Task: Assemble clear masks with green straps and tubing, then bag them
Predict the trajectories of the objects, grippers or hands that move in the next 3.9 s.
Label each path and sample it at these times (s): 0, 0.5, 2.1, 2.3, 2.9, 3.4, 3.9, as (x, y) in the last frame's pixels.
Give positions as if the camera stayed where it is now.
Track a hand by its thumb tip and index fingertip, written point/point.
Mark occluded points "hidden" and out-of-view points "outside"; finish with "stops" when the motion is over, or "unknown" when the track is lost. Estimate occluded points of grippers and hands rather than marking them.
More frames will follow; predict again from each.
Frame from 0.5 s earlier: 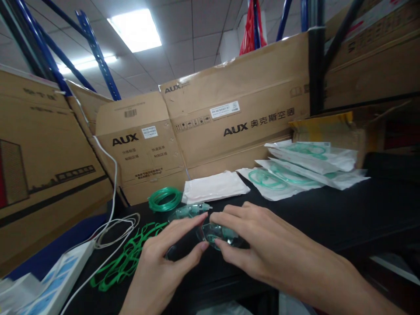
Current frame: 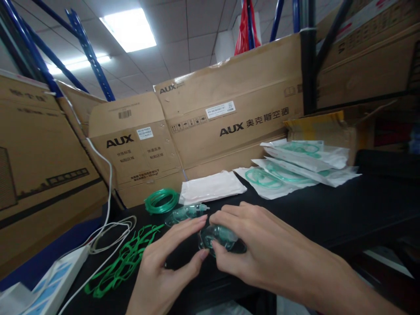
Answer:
clear green-tinted oxygen mask: (217, 238) (220, 252) (235, 265) (238, 234) (228, 233) (228, 232) (229, 226)
small metal nose clip: (201, 237) (200, 243) (200, 246) (185, 239) (170, 256) (170, 252) hidden
left hand: (202, 248)/(206, 224) (206, 260)/(200, 231) (207, 262)/(205, 229) (187, 245)/(193, 228) (173, 266)/(178, 239) (176, 249)/(179, 235) (176, 240)/(179, 231)
right hand: (217, 245)/(213, 242) (213, 261)/(206, 249) (233, 268)/(220, 266) (234, 236)/(227, 235) (224, 236)/(217, 234) (223, 239)/(218, 231) (225, 235)/(216, 221)

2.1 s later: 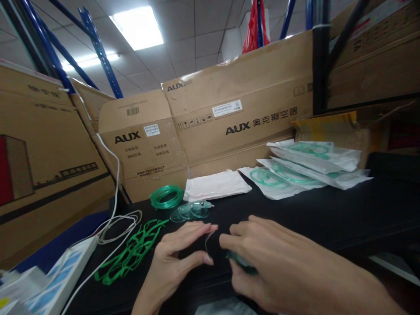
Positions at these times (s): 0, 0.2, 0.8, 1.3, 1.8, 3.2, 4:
clear green-tinted oxygen mask: (240, 261) (244, 231) (233, 230) (233, 229) (234, 224) (204, 207) (204, 206)
small metal nose clip: (207, 241) (191, 233) (175, 249) (175, 246) hidden (173, 250) (173, 250)
left hand: (213, 256)/(211, 224) (193, 239)/(199, 224) (179, 259)/(183, 234) (181, 243)/(184, 230) (181, 234)/(184, 226) (196, 205)/(198, 197) (196, 205)/(199, 200)
right hand: (239, 264)/(225, 260) (240, 233)/(232, 231) (229, 232)/(223, 230) (229, 235)/(223, 228) (230, 232)/(221, 218) (206, 207)/(202, 201) (215, 211)/(203, 201)

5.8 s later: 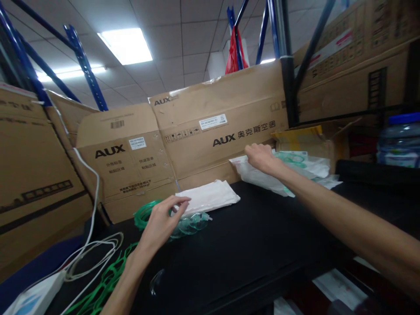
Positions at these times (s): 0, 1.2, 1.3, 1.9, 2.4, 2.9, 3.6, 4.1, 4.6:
white and clear packaging bag: hidden (182, 176) (182, 177) (186, 180) (195, 181) (188, 179) (205, 194) (210, 195) (213, 195)
coil of green tubing: hidden (178, 175) (178, 175) (185, 178) (198, 181) (210, 181) (236, 160) (233, 162) (228, 166)
clear green-tinted oxygen mask: hidden (183, 173) (183, 173) (186, 176) (198, 179) (205, 181) (231, 165) (230, 167) (224, 173)
green elastic strap: hidden hidden hidden (186, 171) (198, 174) (206, 175) (234, 156) (232, 156) (225, 158)
left hand: (190, 204)/(192, 202) (179, 188)/(177, 188) (179, 190)/(175, 192) (184, 196)/(182, 195) (190, 186)/(192, 183) (172, 185)/(180, 183) (187, 186)/(189, 193) unknown

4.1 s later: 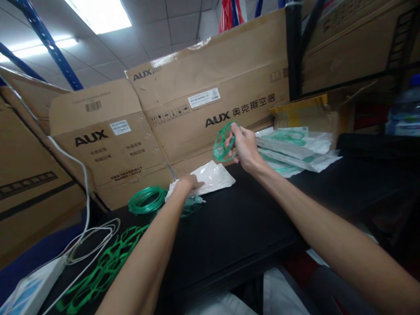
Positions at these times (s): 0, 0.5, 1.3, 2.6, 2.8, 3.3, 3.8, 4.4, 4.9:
white and clear packaging bag: (203, 179) (207, 179) (191, 183) stops
coil of green tubing: (224, 143) (218, 147) (214, 248) (207, 260) (208, 257) (208, 256) (208, 254) (203, 254) (240, 239)
clear green-tinted oxygen mask: (220, 149) (213, 154) (196, 257) (193, 238) (193, 240) (189, 239) (188, 241) (168, 237) (168, 226)
green elastic strap: (222, 136) (213, 137) (195, 238) (197, 221) (198, 221) (197, 220) (194, 223) (170, 243) (181, 249)
right hand: (231, 122)/(229, 137) (223, 127)/(225, 139) (222, 207)/(222, 205) (212, 241)/(215, 246) (214, 241)/(217, 248) (214, 242)/(218, 254) (212, 246)/(212, 249) (224, 288)/(215, 259) (250, 208)/(238, 203)

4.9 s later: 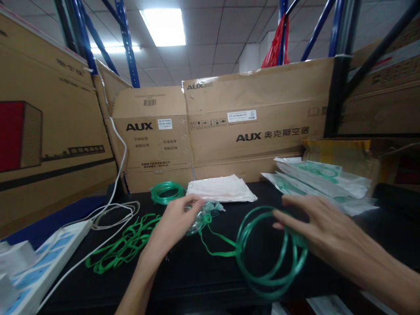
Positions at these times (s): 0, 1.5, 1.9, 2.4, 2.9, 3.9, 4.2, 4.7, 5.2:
coil of green tubing: (271, 252) (227, 229) (218, 218) (225, 212) (227, 192) (180, 189) (169, 188) stops
clear green-tinted oxygen mask: (199, 219) (203, 238) (203, 238) (203, 238) (203, 238) (203, 238) (203, 238) (215, 232) (216, 198)
green elastic strap: (215, 242) (220, 264) (220, 264) (220, 264) (220, 264) (220, 264) (220, 264) (217, 263) (226, 216)
left hand: (205, 199)/(207, 208) (209, 201)/(209, 200) (200, 194)/(200, 191) (209, 190)/(206, 195) (215, 197)/(215, 194) unknown
right hand: (287, 225)/(271, 217) (235, 195)/(230, 198) (237, 198)/(238, 202) (237, 193)/(236, 196) (243, 184)/(236, 186) (240, 188)/(234, 184) (227, 215)/(223, 220) (215, 228)/(216, 225) (231, 189)/(226, 186)

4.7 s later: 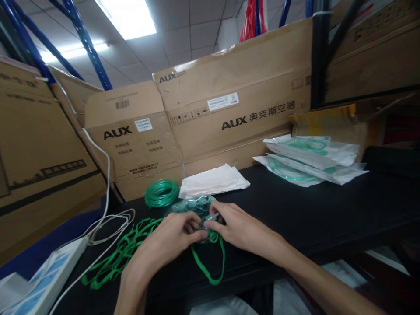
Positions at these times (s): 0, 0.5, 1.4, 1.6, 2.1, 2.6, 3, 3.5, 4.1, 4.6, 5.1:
clear green-tinted oxygen mask: (207, 227) (198, 196) (215, 200) (218, 206) (223, 222) (229, 222) (236, 215) (226, 222) (231, 217) (222, 225) (222, 231)
green elastic strap: (211, 258) (206, 214) (213, 211) (213, 221) (214, 241) (211, 233) (206, 230) (213, 239) (210, 242) (212, 239) (211, 236)
left hand: (207, 233)/(204, 230) (188, 189)/(183, 187) (216, 215)/(216, 220) (212, 220)/(214, 219) (214, 232)/(220, 238) (197, 225)/(201, 235) (185, 221)/(190, 228) (214, 234)/(214, 223) (189, 225)/(192, 232) (207, 225)/(210, 225) (214, 227)/(215, 235)
right hand: (206, 224)/(208, 220) (211, 184)/(208, 181) (213, 205)/(221, 195) (213, 213)/(214, 196) (211, 224)/(210, 215) (214, 222)/(216, 215) (223, 212)/(223, 206) (214, 224)/(210, 209) (221, 217)/(217, 200) (217, 239)/(209, 215) (216, 244)/(209, 227)

